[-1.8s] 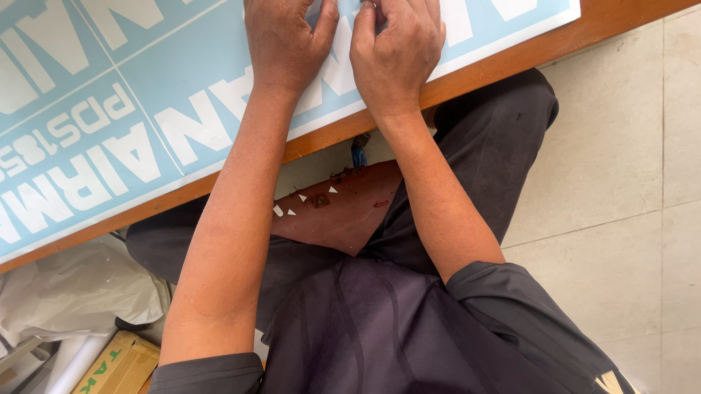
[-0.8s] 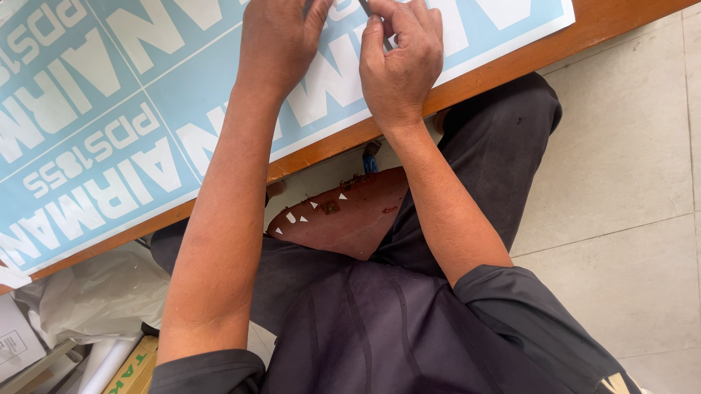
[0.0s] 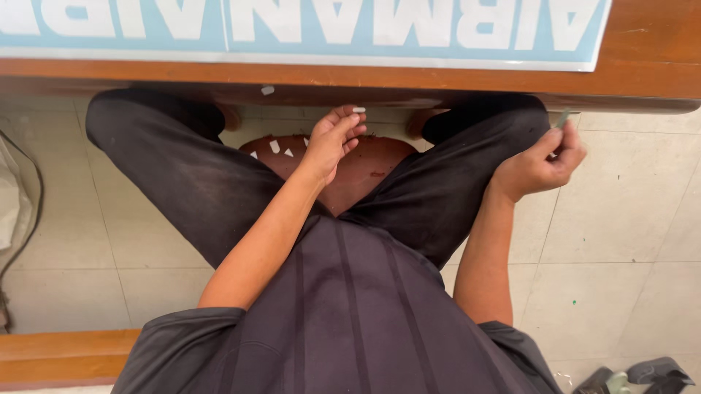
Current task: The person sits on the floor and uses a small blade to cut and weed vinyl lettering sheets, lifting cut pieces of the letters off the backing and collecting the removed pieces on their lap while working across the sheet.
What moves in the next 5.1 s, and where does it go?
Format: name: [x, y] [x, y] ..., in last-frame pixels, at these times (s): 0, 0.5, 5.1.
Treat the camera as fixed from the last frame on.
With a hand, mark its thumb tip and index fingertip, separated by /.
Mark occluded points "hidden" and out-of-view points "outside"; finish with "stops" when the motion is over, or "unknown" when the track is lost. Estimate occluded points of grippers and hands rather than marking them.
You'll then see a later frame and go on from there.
small white oblong vinyl scrap: [359, 109] [325, 100] hidden
left hand: [354, 115]/[357, 110] [326, 96]/[325, 95] unknown
right hand: [562, 130]/[568, 118] [559, 126]/[560, 113] outside

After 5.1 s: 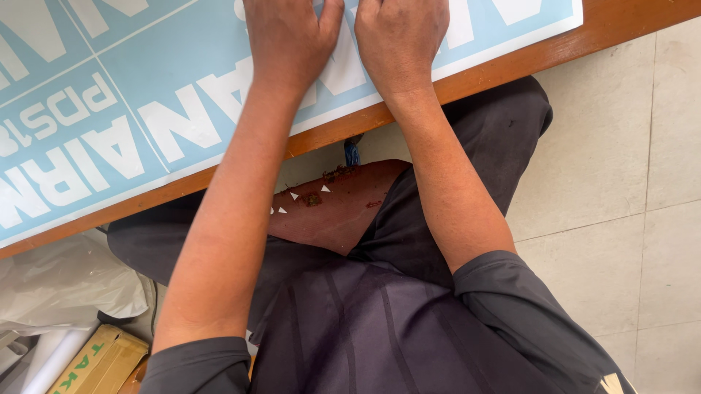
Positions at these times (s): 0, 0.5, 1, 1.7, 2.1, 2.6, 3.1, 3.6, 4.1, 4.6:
small grey cutter blade: hidden hidden hidden [471, 222] [446, 202] [445, 201] [486, 190] [393, 150] [359, 152] hidden
right hand: outside outside outside/[402, 13] [482, 231]/[475, 220] [456, 212]/[450, 201] [455, 213]/[450, 201] [494, 201]/[493, 189] [409, 157]/[402, 148] [369, 146]/[364, 143] [367, 149]/[363, 144]

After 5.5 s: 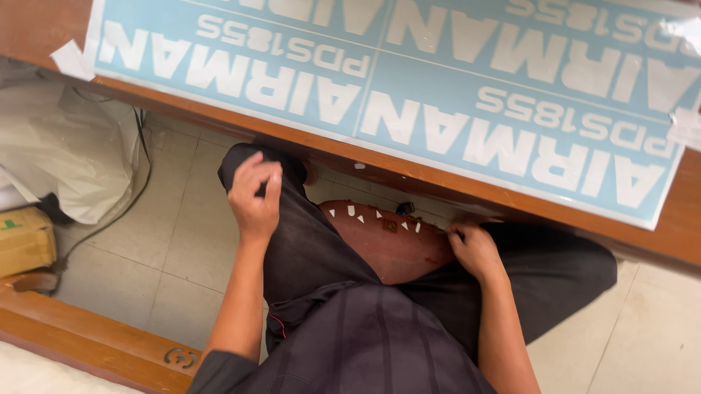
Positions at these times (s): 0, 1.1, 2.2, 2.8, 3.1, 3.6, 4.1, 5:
left hand: [276, 170]/[276, 168] [275, 31]/[276, 29] [285, 45]/[280, 37] [284, 44]/[277, 32] [284, 45]/[277, 33] [281, 46]/[274, 36] [282, 48]/[276, 41] [285, 53]/[283, 54]
right hand: [452, 234]/[450, 229] [299, 56]/[301, 52] [305, 59]/[303, 60] [306, 60]/[303, 61] [306, 60]/[303, 61] [305, 61]/[302, 62] [304, 62]/[300, 63] [306, 57]/[303, 57]

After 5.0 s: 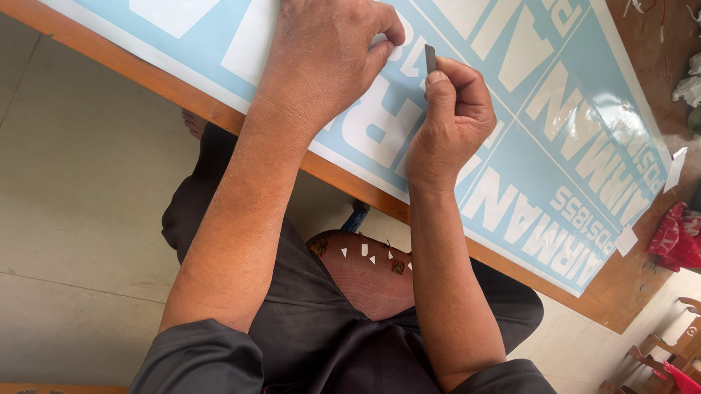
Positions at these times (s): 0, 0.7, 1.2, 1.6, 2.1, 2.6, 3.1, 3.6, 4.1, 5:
small grey cutter blade: [430, 59] [453, 60] [490, 278] [503, 351] [488, 332] [487, 323] [527, 267] [436, 66] [418, 50] [408, 48]
small white oblong vinyl scrap: hidden hidden [423, 293] [366, 253] [374, 261] [380, 259] stops
left hand: [394, 39]/[387, 37] outside [390, 269]/[388, 264] [349, 237]/[345, 234] [358, 246]/[358, 228] [359, 232]/[357, 214] [412, 40]/[389, 31] [392, 7]/outside unknown
right hand: [438, 76]/[430, 69] [463, 91]/[456, 81] [606, 368]/[601, 364] [500, 359]/[502, 354] [486, 338]/[489, 334] [483, 335]/[486, 329] [526, 277]/[527, 270] [448, 75]/[436, 74] [432, 55]/[420, 57] [425, 60]/[411, 58]

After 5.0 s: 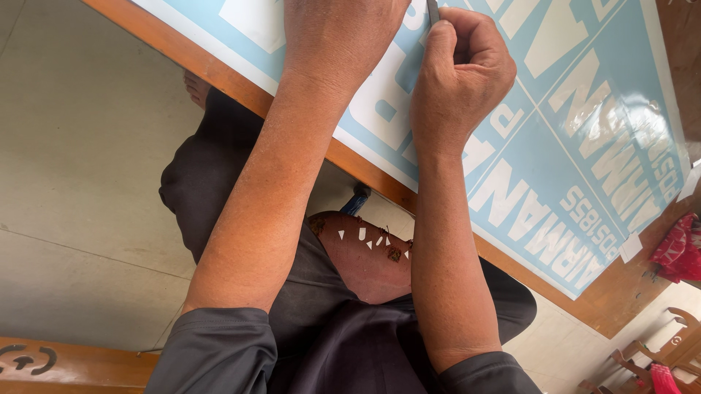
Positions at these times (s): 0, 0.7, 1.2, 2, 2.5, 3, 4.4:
small grey cutter blade: [433, 11] [431, 13] [433, 15] [458, 15] [435, 17] [434, 19] [480, 46]
left hand: outside outside outside/[384, 10] outside [393, 1]/[384, 13] [410, 1]/outside [441, 34]/[428, 21]
right hand: [450, 26]/[435, 22] [447, 28]/[432, 27] [450, 29]/[436, 28] [467, 33]/[454, 29] [452, 32]/[437, 31] [448, 34]/[434, 30] [494, 76]/[488, 67]

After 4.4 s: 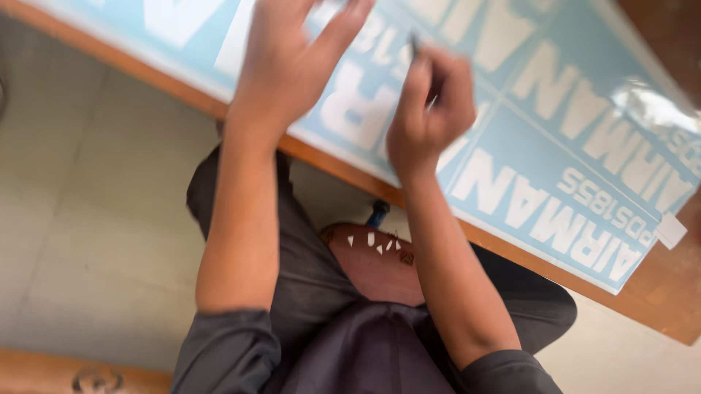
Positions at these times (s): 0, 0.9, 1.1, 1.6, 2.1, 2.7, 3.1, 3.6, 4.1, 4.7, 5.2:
small grey cutter blade: [415, 46] [517, 331] [516, 327] [516, 325] [517, 319] [530, 327] [616, 330] outside [664, 215] [654, 215] [654, 214]
left hand: [362, 39]/[354, 32] [357, 234]/[358, 231] [352, 230]/[353, 225] [364, 231]/[361, 215] [377, 206]/[376, 199] [379, 208]/[378, 198] [403, 211]/[407, 199] [676, 219]/[681, 214] [663, 185]/[672, 182] [664, 196]/[668, 193] [656, 194]/[664, 189]
right hand: [434, 68]/[427, 62] [516, 341]/[517, 336] [515, 336]/[518, 331] [515, 334]/[516, 328] [513, 332]/[515, 324] [531, 337]/[532, 330] [613, 336]/[614, 331] outside [665, 225]/[666, 221] [655, 224]/[656, 220] [654, 222]/[655, 218]

